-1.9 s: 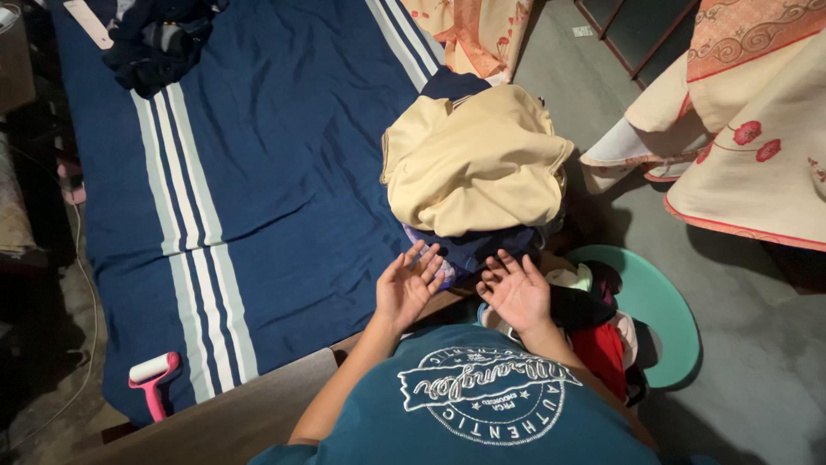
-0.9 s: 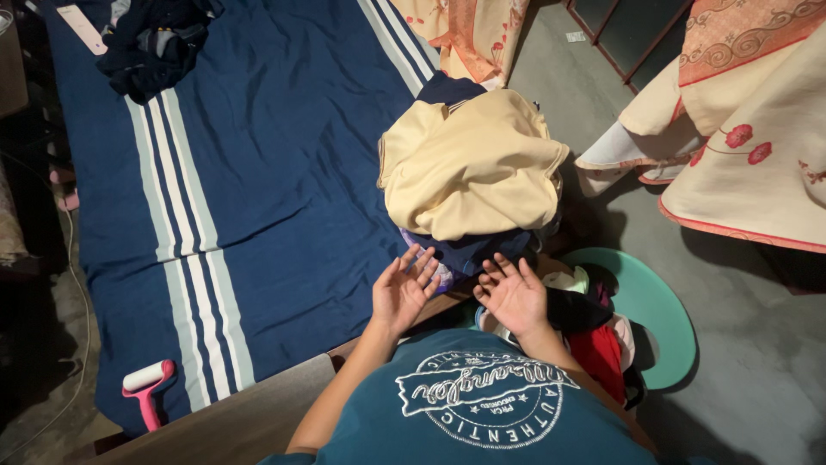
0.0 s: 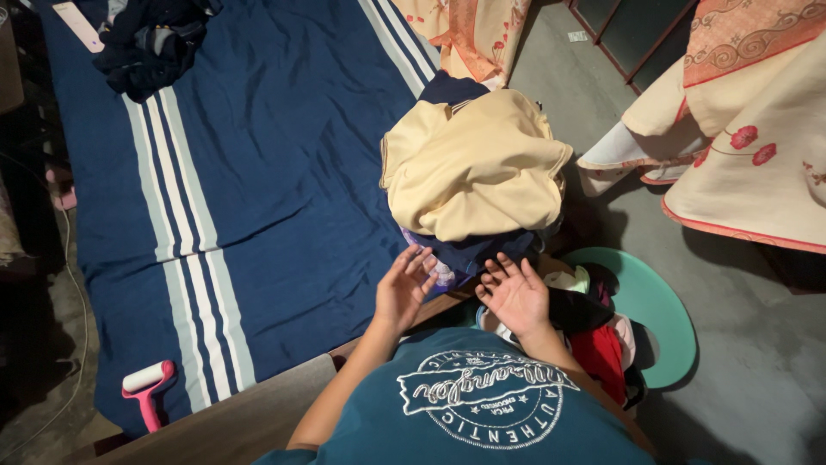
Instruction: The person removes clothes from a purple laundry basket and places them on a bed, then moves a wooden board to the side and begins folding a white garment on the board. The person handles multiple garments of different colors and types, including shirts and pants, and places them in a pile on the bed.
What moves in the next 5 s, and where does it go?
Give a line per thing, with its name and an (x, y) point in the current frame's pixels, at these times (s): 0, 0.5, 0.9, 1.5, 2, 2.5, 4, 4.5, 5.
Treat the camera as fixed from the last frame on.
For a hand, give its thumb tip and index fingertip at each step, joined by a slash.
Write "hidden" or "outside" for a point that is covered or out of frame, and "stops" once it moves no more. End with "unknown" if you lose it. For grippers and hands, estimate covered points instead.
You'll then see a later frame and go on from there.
cream garment: (474, 165) (474, 165) (469, 166) (449, 223) (366, 245) (310, 247) (244, 249) stops
plain navy garment: (475, 249) (475, 249) (475, 249) (475, 249) (475, 249) (475, 249) (451, 168) (387, 232) (285, 249)
left hand: (403, 259)/(416, 248) (463, 248)/(446, 200) (428, 237)/(436, 213) (396, 303)/(405, 269) (343, 271)/(331, 240) (314, 259)/(298, 234) (421, 230)/(425, 203) (341, 206)/(344, 210) (229, 281)/(248, 247)
right hand: (526, 260)/(502, 257) (525, 263)/(504, 254) (511, 264)/(502, 253) (443, 266)/(453, 242) (373, 297)/(362, 271) (416, 235)/(422, 206) (473, 244)/(538, 199) (444, 249)/(436, 207) (354, 284)/(344, 264)

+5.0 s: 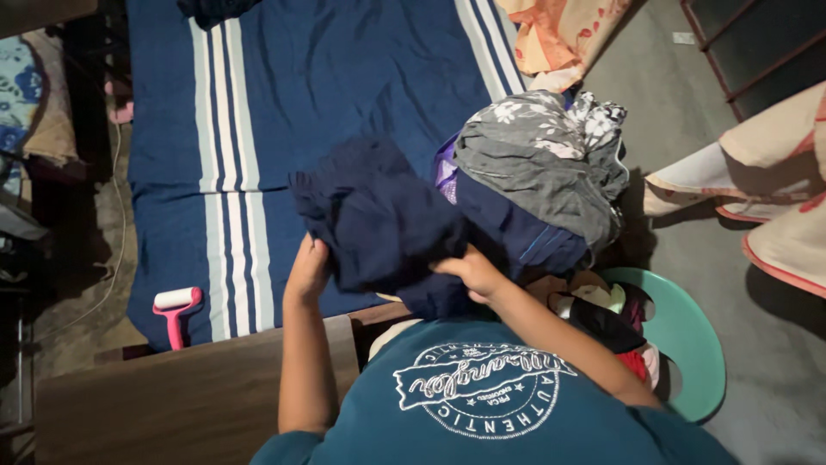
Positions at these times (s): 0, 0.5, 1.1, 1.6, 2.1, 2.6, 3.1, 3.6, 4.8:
cream garment: (372, 220) (372, 220) (372, 220) (372, 220) (394, 219) (356, 237) (369, 222) stops
plain navy garment: (381, 220) (375, 287) (354, 197) (357, 238) (358, 234) (307, 231) (307, 253) stops
gray floral garment: (545, 158) (545, 158) (545, 158) (545, 158) (545, 158) (545, 158) (545, 158) (550, 142) (555, 230)
left hand: (319, 239)/(335, 207) (345, 269)/(333, 267) (333, 237)/(311, 210) (355, 254)/(343, 288) (376, 252)/(359, 248) (314, 254)/(288, 240) (363, 276)/(345, 265) (460, 198)/(462, 182) (496, 229)/(514, 151)
right hand: (432, 266)/(421, 243) (401, 255)/(425, 242) (432, 269)/(428, 253) (438, 277)/(434, 266) (440, 276)/(436, 270) (438, 273)/(431, 267) (475, 238)/(470, 220) (549, 200)/(555, 194) (613, 203)/(648, 180)

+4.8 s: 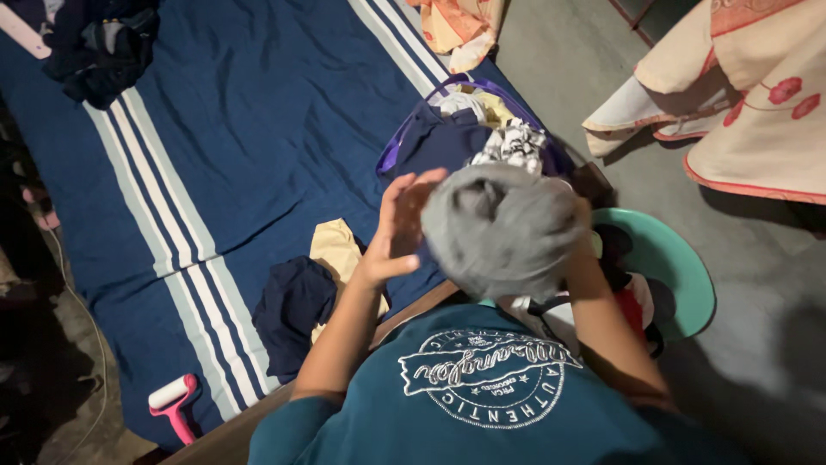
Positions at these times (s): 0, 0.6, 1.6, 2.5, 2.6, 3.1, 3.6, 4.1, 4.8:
gray floral garment: (501, 222) (430, 234) (291, 311) (273, 313) (269, 298) (276, 322) stops
navy garment with light seams: (439, 145) (439, 145) (439, 145) (439, 145) (408, 171) (460, 155) (495, 214) (369, 299) (255, 293)
left hand: (427, 264)/(419, 183) (452, 303)/(436, 250) (312, 316)/(288, 304) (278, 328)/(260, 319) (289, 312)/(261, 307) (416, 218)/(415, 211) (457, 222)/(468, 212) (347, 300)/(355, 286) (285, 278)/(292, 270)
right hand: (536, 188)/(556, 159) (445, 318)/(456, 220) (354, 331)/(339, 310) (418, 230)/(413, 185) (429, 220)/(425, 185) (515, 182)/(515, 165) (536, 197)/(507, 186) (429, 233)/(405, 236) (374, 284)/(368, 249)

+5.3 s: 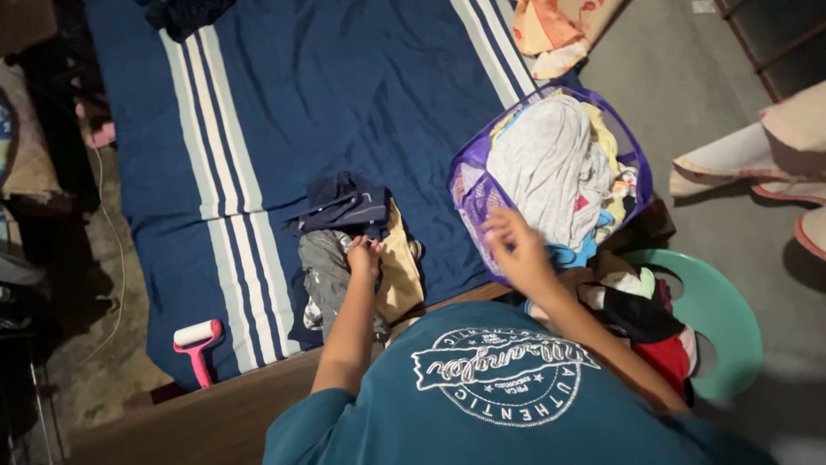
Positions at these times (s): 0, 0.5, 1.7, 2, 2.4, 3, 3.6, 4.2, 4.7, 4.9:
off-white garment: (549, 168) (539, 153) (442, 253) (384, 263) (349, 274) (349, 257) (351, 265) stops
light blue garment: (574, 253) (574, 253) (574, 253) (574, 253) (574, 253) (574, 253) (520, 196) (376, 275) (361, 299) (358, 293)
left hand: (366, 227)/(356, 217) (460, 224)/(465, 220) (419, 305)/(384, 228) (399, 278)/(395, 265) (366, 275)/(339, 254) (370, 252)/(357, 229) (484, 236)/(475, 208) (388, 264)/(391, 245) (376, 271)/(369, 260) (368, 278)/(355, 270)
right hand: (488, 238)/(491, 209) (538, 183)/(554, 164) (446, 284)/(445, 229) (390, 269)/(397, 230) (409, 294)/(402, 271) (503, 209)/(521, 183) (557, 221)/(562, 188) (442, 313)/(428, 260) (408, 304)/(395, 271) (410, 311)/(394, 282)

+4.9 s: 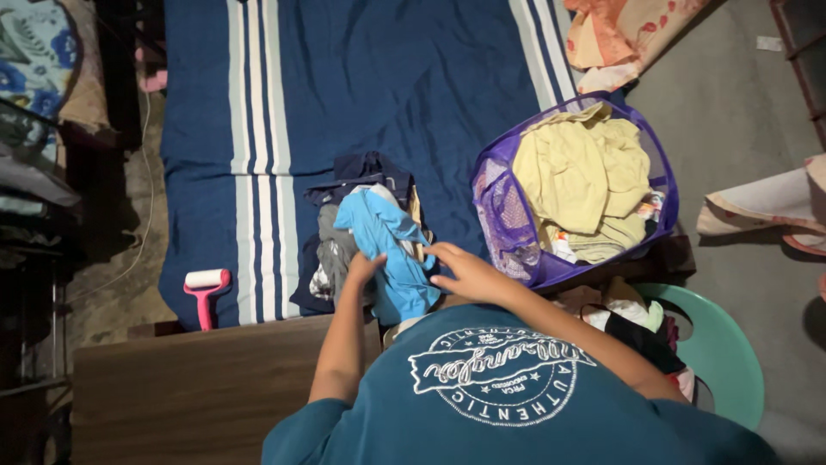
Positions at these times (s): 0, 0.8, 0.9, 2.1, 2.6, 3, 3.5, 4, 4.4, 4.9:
light blue garment: (387, 252) (415, 281) stops
pale yellow pants: (581, 171) (592, 156) (589, 158) (358, 151) (424, 188) (421, 214) (427, 189) (458, 172) (462, 151) (423, 226)
yellow-green garment: (607, 238) (607, 238) (607, 238) (550, 168) (570, 169) (552, 158) (579, 143) (544, 275) stops
left hand: (394, 246)/(382, 236) (504, 211)/(507, 186) (526, 212)/(532, 186) (381, 160)/(366, 139) (391, 197)/(375, 157) (409, 189)/(399, 181) (421, 204)/(417, 163) (442, 122)/(415, 74) (442, 138)/(432, 99) (288, 198)/(297, 174)
right hand: (434, 279)/(424, 249) (558, 216)/(562, 179) (557, 208)/(566, 185) (571, 235)/(581, 183) (606, 202)/(624, 168) (541, 195)/(578, 140) (585, 185)/(586, 164) (518, 273)/(529, 255) (474, 269)/(460, 246) (546, 243)/(550, 235)

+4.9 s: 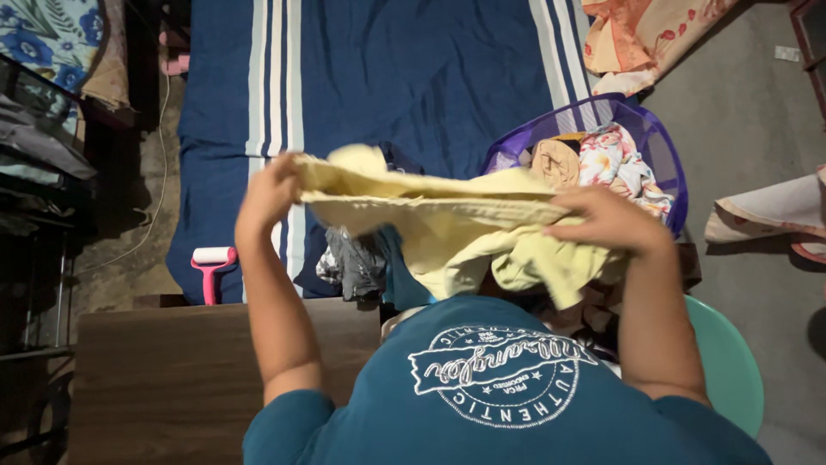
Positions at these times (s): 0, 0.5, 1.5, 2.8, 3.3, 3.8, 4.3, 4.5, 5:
pale yellow pants: (426, 213) (368, 209) (312, 249) (293, 228) stops
yellow-green garment: (549, 262) (450, 221) (432, 208) (410, 198) (361, 211) (357, 200) (366, 200) (370, 160) (386, 180)
bunch of peach and white floral garments: (594, 165) (594, 165) (594, 165) (594, 165) (587, 163) (603, 172) (565, 187) (586, 164) (573, 183)
left hand: (291, 181)/(301, 157) (369, 217)/(359, 196) (340, 230)/(302, 194) (399, 222)/(386, 189) (351, 235)/(338, 211) (343, 227)/(335, 201) (347, 213)/(339, 187) (339, 192)/(331, 156) (393, 209)/(387, 177)
right hand: (552, 235)/(555, 227) (460, 209)/(458, 197) (445, 193)/(443, 178) (500, 212)/(489, 206) (534, 179)/(540, 153) (610, 179)/(627, 157) (585, 186)/(585, 169) (623, 173)/(622, 162) (611, 210)/(613, 185)

